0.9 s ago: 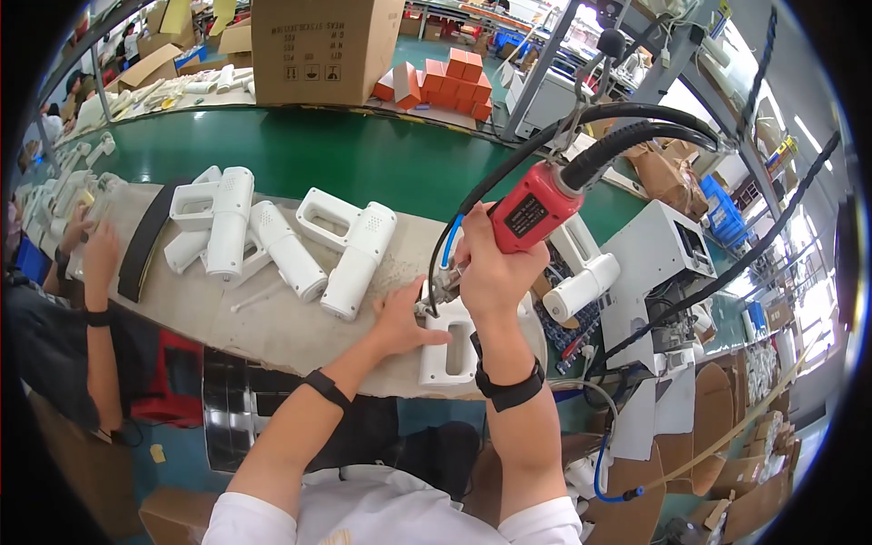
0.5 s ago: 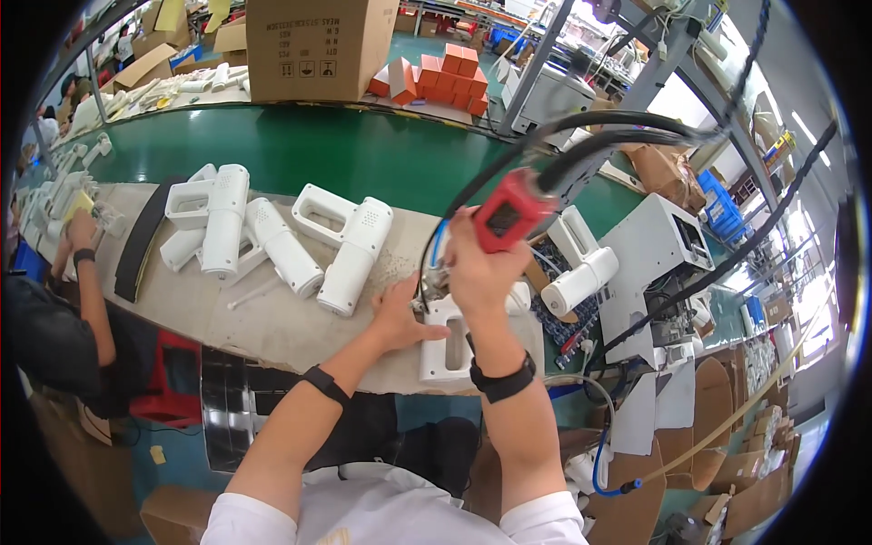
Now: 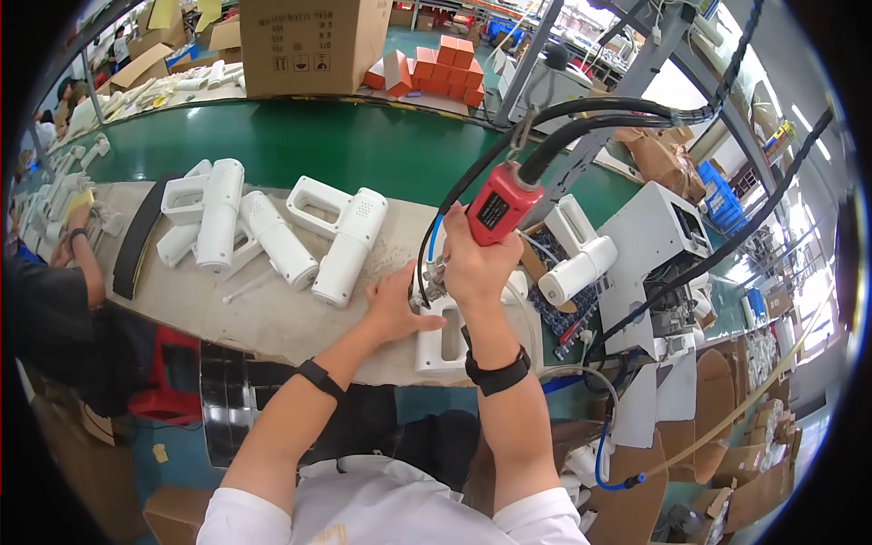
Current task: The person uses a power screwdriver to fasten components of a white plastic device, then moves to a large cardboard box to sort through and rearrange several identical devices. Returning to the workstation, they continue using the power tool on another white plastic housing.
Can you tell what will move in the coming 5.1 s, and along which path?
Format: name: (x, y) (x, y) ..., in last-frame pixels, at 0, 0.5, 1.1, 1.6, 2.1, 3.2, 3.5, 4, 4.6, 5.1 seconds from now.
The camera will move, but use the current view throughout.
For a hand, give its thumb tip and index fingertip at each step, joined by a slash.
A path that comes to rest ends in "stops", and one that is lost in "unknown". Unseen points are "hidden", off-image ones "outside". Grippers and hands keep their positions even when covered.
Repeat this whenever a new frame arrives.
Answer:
red power screwdriver: (492, 218) (598, 250) (523, 242) (512, 232) (550, 211) (652, 263) (669, 288) (663, 321) (649, 353) (650, 330)
white plastic housing with handle: (447, 322) (449, 263) (438, 265) (426, 265) (425, 322) (628, 490) (628, 490) hidden hidden hidden
white plastic housing with handle: (343, 238) (343, 238) (343, 238) (343, 238) (343, 238) (343, 238) (343, 238) (343, 238) (343, 238) (426, 273)
left hand: (442, 326)/(415, 261) (426, 288)/(399, 238) (425, 292)/(400, 245) (423, 282)/(409, 243) (396, 290)/(386, 247) (488, 487)/(509, 477) (459, 479)/(472, 469) (526, 461)/(540, 434) (392, 344)/(385, 307) (430, 340)/(463, 307)
right hand: (457, 203)/(456, 222) (561, 224)/(555, 226) (487, 229)/(488, 241) (458, 216)/(461, 225) (514, 213)/(527, 196) (636, 287)/(656, 262) (652, 297)/(652, 283) (658, 286)/(635, 284) (643, 321)/(628, 312) (629, 320)/(636, 298)

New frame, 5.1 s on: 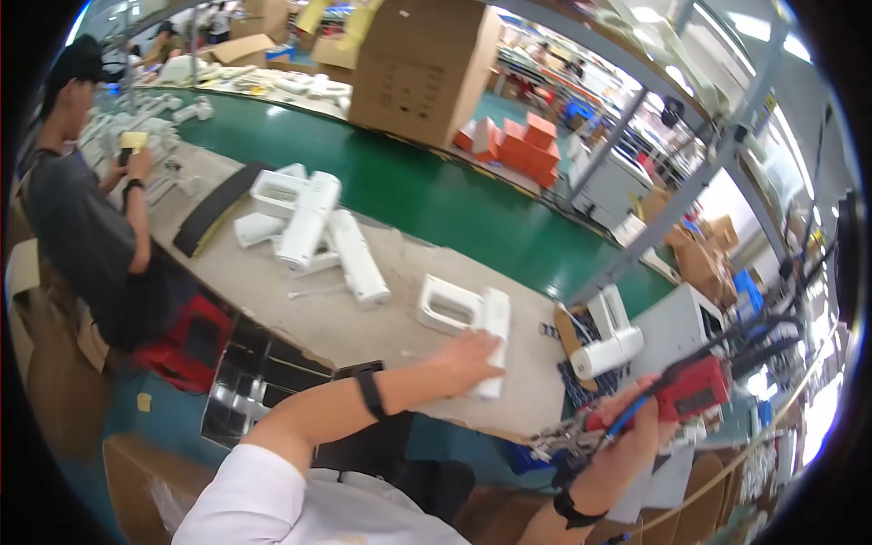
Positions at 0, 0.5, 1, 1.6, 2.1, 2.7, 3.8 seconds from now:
red power screwdriver: (661, 402) (666, 413) (637, 351) (616, 328) (649, 345) (639, 324) (610, 292)
white plastic housing with handle: (480, 327) (477, 364) (459, 364) (459, 367) (462, 359) (463, 357) (478, 349)
left hand: (465, 386)/(502, 365) (504, 392)/(510, 368) (502, 390)/(497, 366) (502, 392)/(495, 365) (502, 382)/(498, 355) (459, 384)/(465, 334) (477, 376)/(468, 332)
right hand: (646, 390)/(655, 376) (670, 396)/(669, 384) (628, 325)/(633, 324) (599, 309)/(598, 311) (629, 320)/(627, 321) (611, 300)/(606, 304) (580, 269)/(576, 273)

